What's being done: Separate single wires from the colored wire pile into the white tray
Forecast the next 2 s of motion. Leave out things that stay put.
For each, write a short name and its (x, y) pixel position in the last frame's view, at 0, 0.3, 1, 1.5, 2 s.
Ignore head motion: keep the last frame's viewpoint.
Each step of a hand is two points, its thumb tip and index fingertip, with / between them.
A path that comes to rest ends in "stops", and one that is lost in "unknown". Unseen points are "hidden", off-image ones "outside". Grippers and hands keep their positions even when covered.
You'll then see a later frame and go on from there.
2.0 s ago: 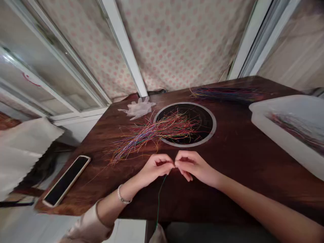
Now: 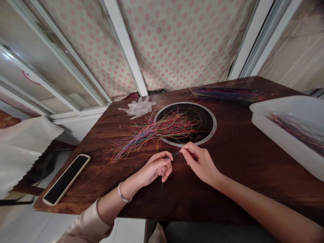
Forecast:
green wire: (170, 159) (171, 155) (173, 154) (165, 149) (166, 152)
left hand: (172, 160)/(172, 161) (168, 153)/(171, 166) (168, 155)/(165, 166) (166, 154)/(168, 166) (167, 157)/(170, 170)
right hand: (182, 150)/(183, 156) (183, 150)/(183, 155) (188, 148)/(185, 152) (186, 144)/(185, 147) (174, 165)/(163, 155)

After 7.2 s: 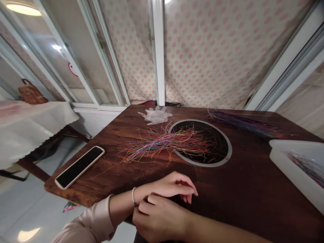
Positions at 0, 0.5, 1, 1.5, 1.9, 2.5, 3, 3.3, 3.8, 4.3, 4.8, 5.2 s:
orange wire: hidden hidden hidden hidden hidden hidden hidden hidden (180, 147) (201, 146) (233, 142) (262, 143)
right hand: (135, 227)/(142, 225) (130, 210)/(135, 214) (169, 155)/(167, 157) (176, 147)/(174, 149) (183, 140)/(181, 143) (186, 142)/(185, 144) (184, 144)/(184, 145) (190, 145)/(191, 147) (199, 154)/(205, 155) (225, 149)/(234, 155) (255, 148)/(268, 155) (288, 150)/(309, 160)

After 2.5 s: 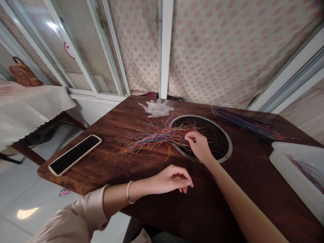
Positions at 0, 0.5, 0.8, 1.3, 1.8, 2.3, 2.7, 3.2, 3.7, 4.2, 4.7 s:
orange wire: hidden hidden hidden (181, 143) (203, 143) (237, 141) (269, 144) (196, 159) (180, 158) (175, 156) (174, 156)
left hand: (195, 183)/(193, 189) (195, 184)/(192, 190) (194, 181)/(192, 186) (188, 166)/(188, 165) (188, 166)/(189, 170) (189, 166)/(188, 171) (190, 169)/(190, 173) (192, 178)/(194, 159) (182, 155)/(184, 164) (183, 156)/(183, 161) (182, 155)/(183, 159)
right hand: (187, 137)/(185, 140) (184, 140)/(184, 141) (191, 141)/(192, 143) (200, 151)/(206, 152) (229, 148)/(236, 154) (260, 149)/(272, 157) (297, 154)/(318, 166) (221, 162)/(229, 169) (202, 167)/(209, 172) (199, 170)/(203, 171) (205, 165)/(205, 169)

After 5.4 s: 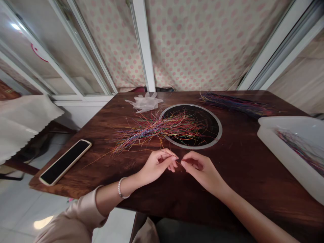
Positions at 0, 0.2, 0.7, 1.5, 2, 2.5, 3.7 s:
orange wire: (165, 151) (165, 152) (166, 150) (165, 151) (160, 143) (162, 142) (169, 132)
left hand: (179, 158)/(178, 162) (181, 163)/(180, 169) (182, 163)/(179, 172) (180, 162)/(178, 168) (168, 146)/(166, 150) (169, 148)/(173, 156) (168, 151)/(172, 161)
right hand: (181, 163)/(182, 165) (181, 162)/(181, 164) (179, 166)/(183, 171) (184, 166)/(191, 169) (207, 151)/(207, 151) (214, 145)/(209, 145) (219, 139)/(216, 138)

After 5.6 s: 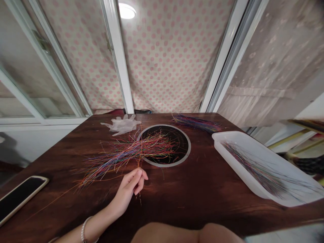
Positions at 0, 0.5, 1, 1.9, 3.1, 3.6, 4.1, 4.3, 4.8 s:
orange wire: (140, 157) (141, 155) (135, 157) (124, 160) (129, 166) (128, 167) (123, 170) (123, 174) (115, 178)

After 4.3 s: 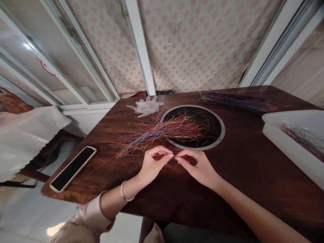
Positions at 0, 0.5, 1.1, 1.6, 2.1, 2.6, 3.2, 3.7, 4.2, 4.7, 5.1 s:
orange wire: (148, 151) (141, 154) (142, 153) (141, 157) (140, 157) (141, 156) (146, 153) (146, 154) (144, 144) (152, 146) (154, 146)
left hand: (174, 154)/(172, 156) (174, 156)/(172, 158) (171, 152)/(170, 151) (173, 153)/(175, 154) (172, 152)/(174, 153) (174, 153)/(175, 157) (176, 159)/(179, 159) (173, 161)/(179, 161) (174, 155)/(176, 154) (174, 152)/(167, 148) (173, 155)/(170, 157)
right hand: (177, 158)/(176, 163) (178, 157)/(178, 163) (181, 152)/(178, 156) (180, 154)/(176, 157) (180, 154)/(176, 157) (181, 157)/(179, 163) (182, 157)/(183, 162) (180, 158)/(182, 165) (178, 157)/(177, 164) (181, 159)/(177, 163) (181, 159)/(178, 163)

